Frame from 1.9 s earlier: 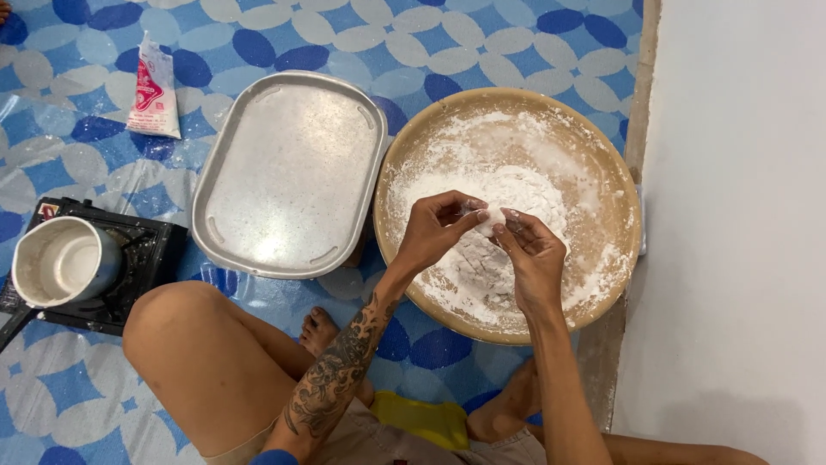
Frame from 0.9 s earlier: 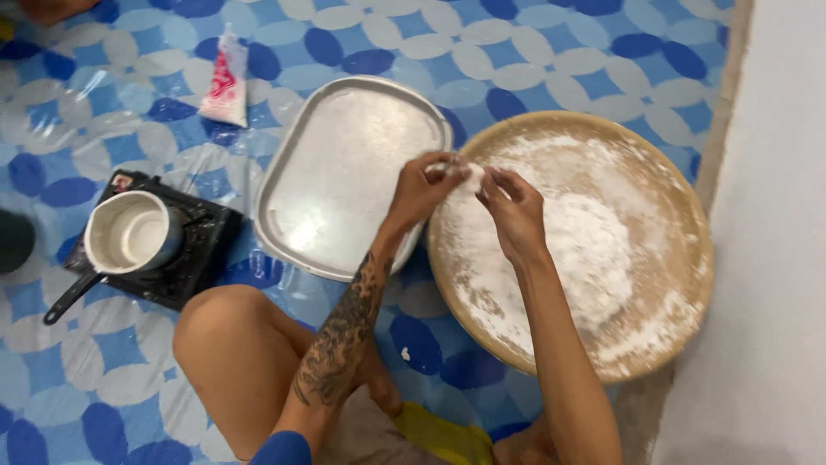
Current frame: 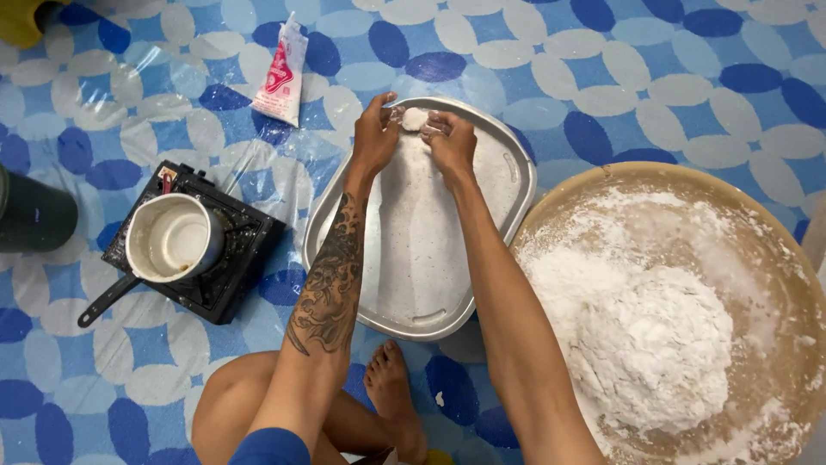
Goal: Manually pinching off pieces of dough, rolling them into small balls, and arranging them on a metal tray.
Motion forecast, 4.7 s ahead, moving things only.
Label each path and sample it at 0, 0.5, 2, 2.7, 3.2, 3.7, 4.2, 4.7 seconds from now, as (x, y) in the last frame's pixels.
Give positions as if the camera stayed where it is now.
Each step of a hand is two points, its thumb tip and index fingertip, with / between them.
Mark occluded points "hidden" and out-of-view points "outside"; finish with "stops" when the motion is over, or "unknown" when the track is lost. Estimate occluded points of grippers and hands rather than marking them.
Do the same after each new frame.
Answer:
small white dough ball: (413, 119) (423, 104) stops
floury white dough piece: hidden hidden (677, 355) (688, 349) (698, 344) (695, 342) (703, 342) (688, 336)
left hand: (393, 121)/(394, 90) (415, 121)/(421, 103) (601, 327)/(645, 284) (602, 328)/(646, 284) (659, 365)/(689, 320) (670, 344)/(670, 329) (666, 367)/(693, 308) (674, 345)/(661, 329)
right hand: (425, 135)/(430, 115) (462, 152)/(463, 131) (664, 366)/(680, 347) (664, 354)/(678, 330) (692, 357)/(702, 337) (685, 351)/(698, 336) (692, 347)/(703, 335) (679, 339)/(687, 333)

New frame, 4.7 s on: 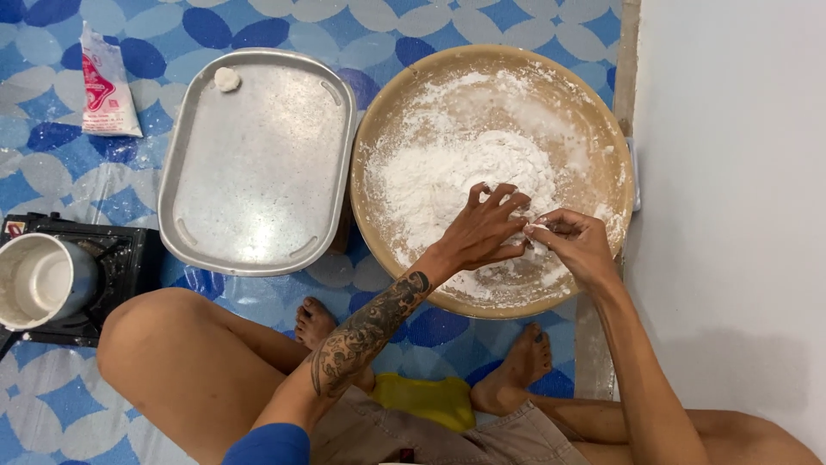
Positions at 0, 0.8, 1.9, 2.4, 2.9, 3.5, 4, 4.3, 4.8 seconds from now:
floury white dough piece: (538, 227) (560, 215) (523, 210) (530, 220) (529, 222) (539, 221) (558, 226) (573, 215) (546, 214)
left hand: (526, 240)/(512, 230) (516, 250)/(527, 201) (500, 216)/(505, 201) (508, 221)/(515, 204) (503, 218)/(501, 211) (518, 225)/(521, 211) (507, 219)/(505, 209) (501, 218)/(508, 203) (493, 215)/(495, 179)
right hand: (531, 232)/(537, 225) (563, 225)/(572, 215) (538, 214)/(548, 201) (519, 233)/(528, 203) (513, 231)/(524, 215) (520, 225)/(535, 213) (537, 234)/(550, 221) (564, 222)/(576, 208) (545, 236)/(553, 204)

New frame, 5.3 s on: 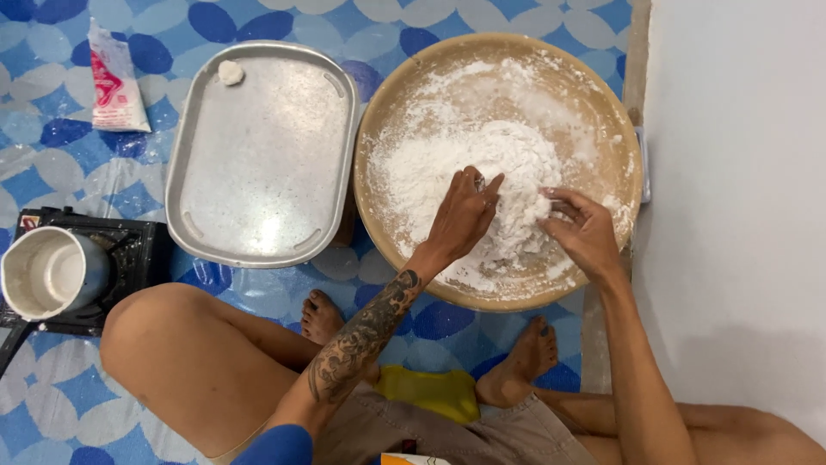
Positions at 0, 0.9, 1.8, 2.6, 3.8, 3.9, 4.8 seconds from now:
floury white dough piece: (542, 207) (525, 210) (531, 199) (532, 190) (540, 193) stops
left hand: (491, 199)/(503, 176) (499, 209)/(503, 191) (479, 212)/(482, 175) (482, 202)/(484, 163) (489, 191)/(499, 173) (486, 202)/(496, 177) (466, 170)/(480, 155)
right hand: (538, 226)/(546, 195) (512, 226)/(528, 200) (500, 204)/(531, 183) (495, 190)/(534, 174) (532, 211)/(547, 181) (526, 218)/(542, 192) (528, 206)/(533, 185)

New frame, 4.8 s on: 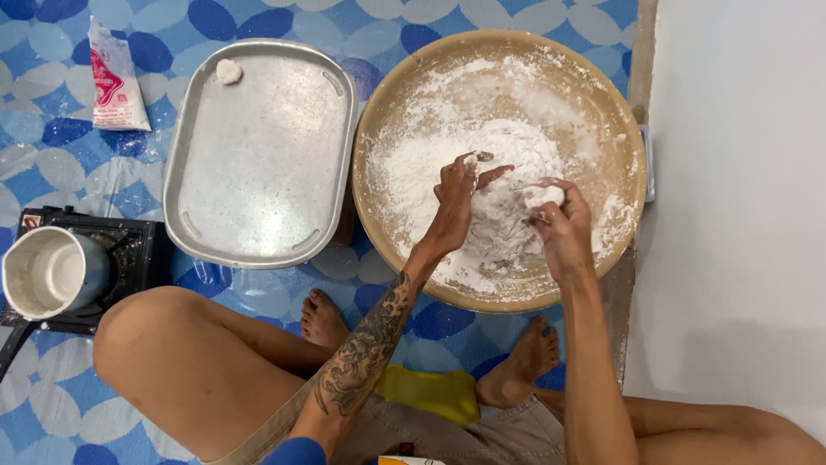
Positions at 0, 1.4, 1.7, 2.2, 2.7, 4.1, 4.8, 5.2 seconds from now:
floury white dough piece: (543, 196) (509, 193) (507, 192) (547, 223) (557, 230) (581, 214) (505, 195) (497, 193)
left hand: (472, 168)/(487, 152) (487, 201)/(491, 179) (488, 196)/(494, 178) (497, 228)/(502, 204) (480, 212)/(483, 192) (498, 207)/(504, 185) (494, 207)/(497, 182) (489, 205)/(481, 190)
right hand: (535, 205)/(541, 183) (492, 202)/(516, 188) (502, 197)/(509, 190) (516, 223)/(529, 202) (525, 227)/(536, 203) (607, 200)/(603, 189) (519, 215)/(517, 191) (503, 211)/(510, 185)

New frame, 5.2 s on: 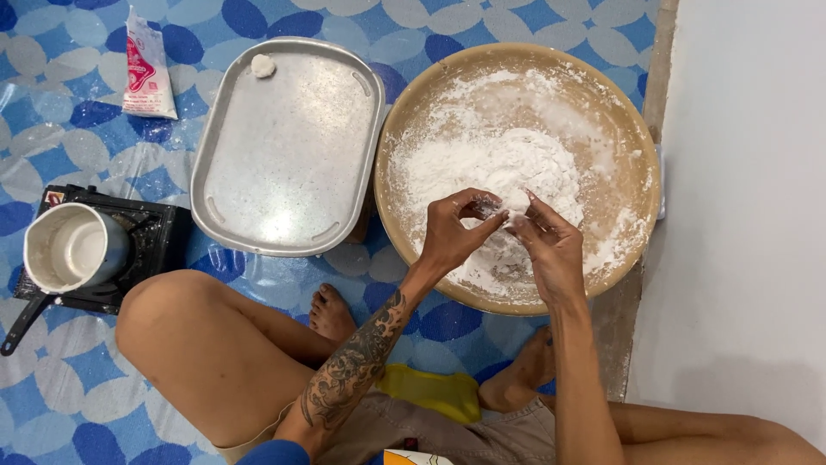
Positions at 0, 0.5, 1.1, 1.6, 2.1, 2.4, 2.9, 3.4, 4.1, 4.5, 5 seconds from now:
floury white dough piece: (515, 204) (512, 214) (505, 209) (498, 208) (455, 209) (451, 217) (445, 228) (470, 210) (450, 233) (464, 227) (486, 217)
left hand: (507, 215)/(500, 201) (504, 225)/(502, 206) (504, 221)/(501, 192) (488, 214)/(483, 201) (425, 215)/(423, 186) (419, 199)/(421, 191) (423, 214)/(428, 202) (456, 208)/(460, 199) (443, 204)/(434, 212) (433, 216)/(434, 213) (472, 214)/(477, 204)
right hand: (519, 222)/(527, 198) (534, 216)/(529, 211) (526, 217)/(523, 208) (495, 228)/(509, 204) (447, 224)/(463, 210) (449, 242)/(446, 236) (449, 238)/(447, 230) (462, 229)/(485, 195) (448, 243)/(454, 219) (459, 247)/(452, 244) (467, 232)/(495, 205)

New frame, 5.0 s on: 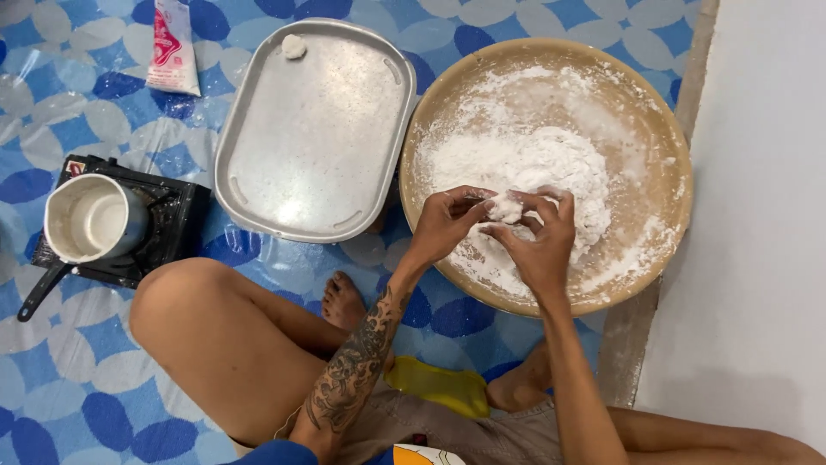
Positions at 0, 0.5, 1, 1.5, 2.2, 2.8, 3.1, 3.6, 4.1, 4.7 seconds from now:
floury white dough piece: (505, 209) (508, 214) (510, 211) (459, 220) (445, 206) (432, 193) (430, 193) (476, 196) (493, 206) (501, 211)
left hand: (490, 205)/(496, 195) (496, 212)/(494, 201) (501, 222)/(506, 201) (436, 194)/(440, 175) (421, 187)/(428, 171) (416, 185)/(422, 169) (417, 185)/(423, 170) (468, 200)/(469, 188) (490, 215)/(490, 194) (490, 215)/(497, 201)
right hand: (484, 223)/(514, 197) (499, 227)/(518, 213) (515, 218)/(528, 202) (453, 227)/(460, 227) (454, 227)/(445, 209) (447, 199)/(443, 185) (441, 204)/(432, 191) (473, 212)/(490, 185) (497, 211)/(511, 197) (508, 215)/(522, 203)

